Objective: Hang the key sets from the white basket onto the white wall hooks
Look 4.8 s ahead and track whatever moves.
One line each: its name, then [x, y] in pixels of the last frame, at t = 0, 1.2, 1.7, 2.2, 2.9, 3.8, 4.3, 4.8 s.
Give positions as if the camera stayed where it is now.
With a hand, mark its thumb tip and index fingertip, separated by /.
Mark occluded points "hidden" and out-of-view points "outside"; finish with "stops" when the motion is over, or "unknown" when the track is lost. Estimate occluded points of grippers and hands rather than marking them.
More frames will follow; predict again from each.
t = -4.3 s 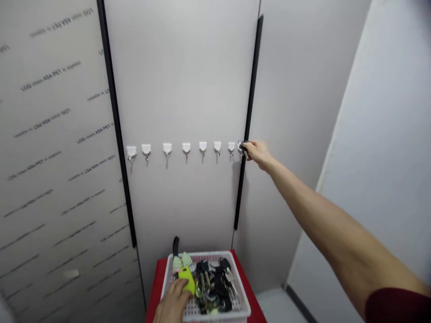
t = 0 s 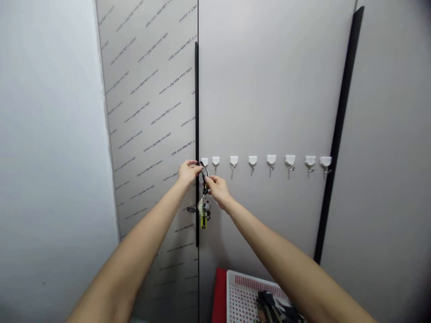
black fob with black and brown leather strap: hidden hidden [270, 289] [264, 302] [261, 309] [244, 269] [223, 197] [220, 197]
left hand: [202, 169]/[199, 164] [258, 302]/[261, 290] [256, 291]/[257, 284] [252, 276]/[246, 269] [262, 285]/[258, 279] [238, 254]/[233, 251] [218, 176]/[216, 173] unknown
right hand: [205, 178]/[203, 183] [273, 306]/[269, 293] [283, 287]/[275, 282] [273, 300]/[267, 287] [268, 288]/[268, 298] [252, 267]/[246, 269] [223, 183]/[221, 185] [230, 200]/[228, 197]

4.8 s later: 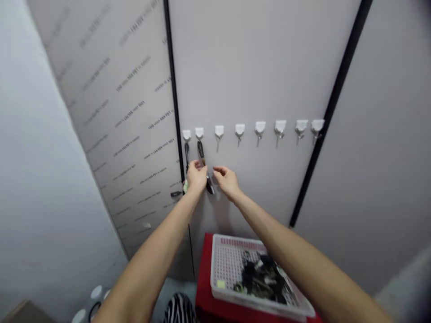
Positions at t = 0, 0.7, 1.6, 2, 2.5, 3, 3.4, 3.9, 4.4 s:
keys on a silver clip: hidden [249, 260] [249, 267] [229, 197] [220, 164] stops
right hand: [214, 173]/[212, 171] [261, 269]/[258, 261] [250, 254]/[247, 260] [229, 186]/[229, 193] [219, 148]/[217, 157] [272, 260]/[268, 258] [272, 269]/[264, 258] [271, 265]/[263, 253] [267, 253]/[262, 248]

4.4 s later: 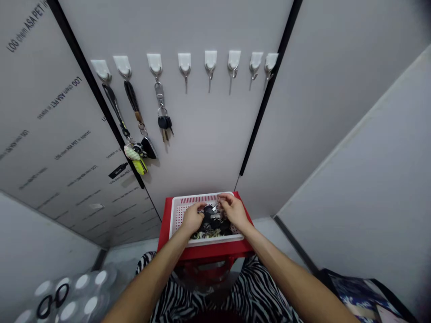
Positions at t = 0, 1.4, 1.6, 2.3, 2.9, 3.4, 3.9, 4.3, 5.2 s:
small bunch of black-headed keys: hidden [204, 205] [199, 199] [197, 174] [186, 97] [188, 101] stops
left hand: [201, 215]/[207, 205] [196, 205]/[197, 205] [192, 196]/[193, 197] [187, 174]/[189, 169] [180, 101]/[181, 91] [197, 219]/[200, 210] [194, 218]/[197, 219] [204, 219]/[207, 212] [193, 206]/[195, 207]
right hand: [219, 201]/[215, 198] [211, 211]/[208, 207] [209, 202]/[205, 199] [194, 167]/[192, 171] [187, 79]/[186, 87] [209, 219]/[205, 212] [214, 210]/[210, 210] [215, 226]/[210, 214] [217, 217]/[211, 210]

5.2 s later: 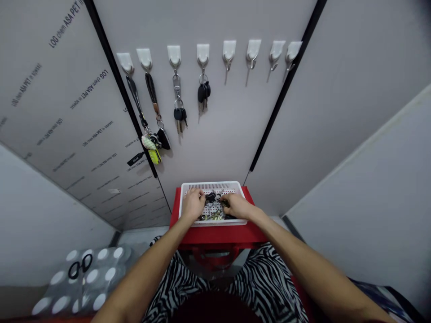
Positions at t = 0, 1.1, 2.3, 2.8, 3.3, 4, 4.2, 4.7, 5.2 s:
brass and black keys on large rings: [213, 215] [213, 204] [220, 165] [226, 91] [223, 98] stops
bunch of black-headed keys: hidden hidden [215, 198] [215, 198] [215, 198] [211, 200] [215, 194] [246, 122] [246, 76]
left hand: [203, 196]/[204, 197] [200, 194]/[202, 188] [222, 147]/[223, 150] [222, 69]/[228, 60] [204, 179]/[208, 176] [206, 203]/[207, 196] [209, 198]/[212, 191] [237, 130]/[239, 118] [245, 85]/[240, 64]
right hand: [225, 207]/[220, 201] [224, 201]/[219, 200] [225, 151]/[223, 158] [235, 57]/[231, 61] [226, 164]/[221, 162] [218, 199]/[217, 200] [219, 190]/[218, 193] [249, 109]/[247, 114] [257, 60]/[251, 64]

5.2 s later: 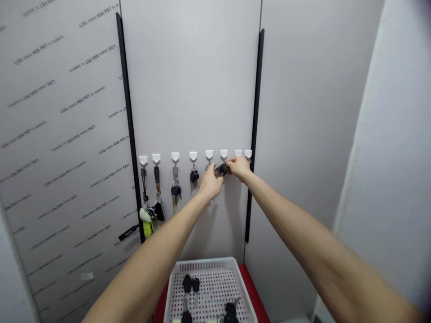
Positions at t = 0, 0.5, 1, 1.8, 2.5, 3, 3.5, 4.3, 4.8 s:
black-headed keys on a small ring: [191, 284] [191, 284] [191, 284] [195, 289] [205, 265] [237, 181] [237, 177] stops
black and silver keys on a ring: [231, 312] [223, 318] [210, 299] [205, 284] [211, 285] [211, 285] [211, 285] [205, 278] [220, 253]
long key with black head: [186, 315] [186, 316] [187, 317] [191, 322] stops
left hand: [220, 179]/[216, 166] [201, 319]/[209, 313] [182, 314]/[185, 308] [189, 288]/[187, 289] [198, 274]/[199, 269] [236, 197]/[235, 184] [225, 216]/[226, 205] [195, 288]/[199, 274] [216, 253]/[220, 249]
right hand: [227, 163]/[224, 164] [226, 320]/[218, 311] [215, 302]/[211, 304] [202, 287]/[200, 280] [207, 257]/[205, 261] [238, 171]/[237, 174] [244, 170]/[242, 168] [206, 276]/[205, 281] [224, 238]/[223, 243]

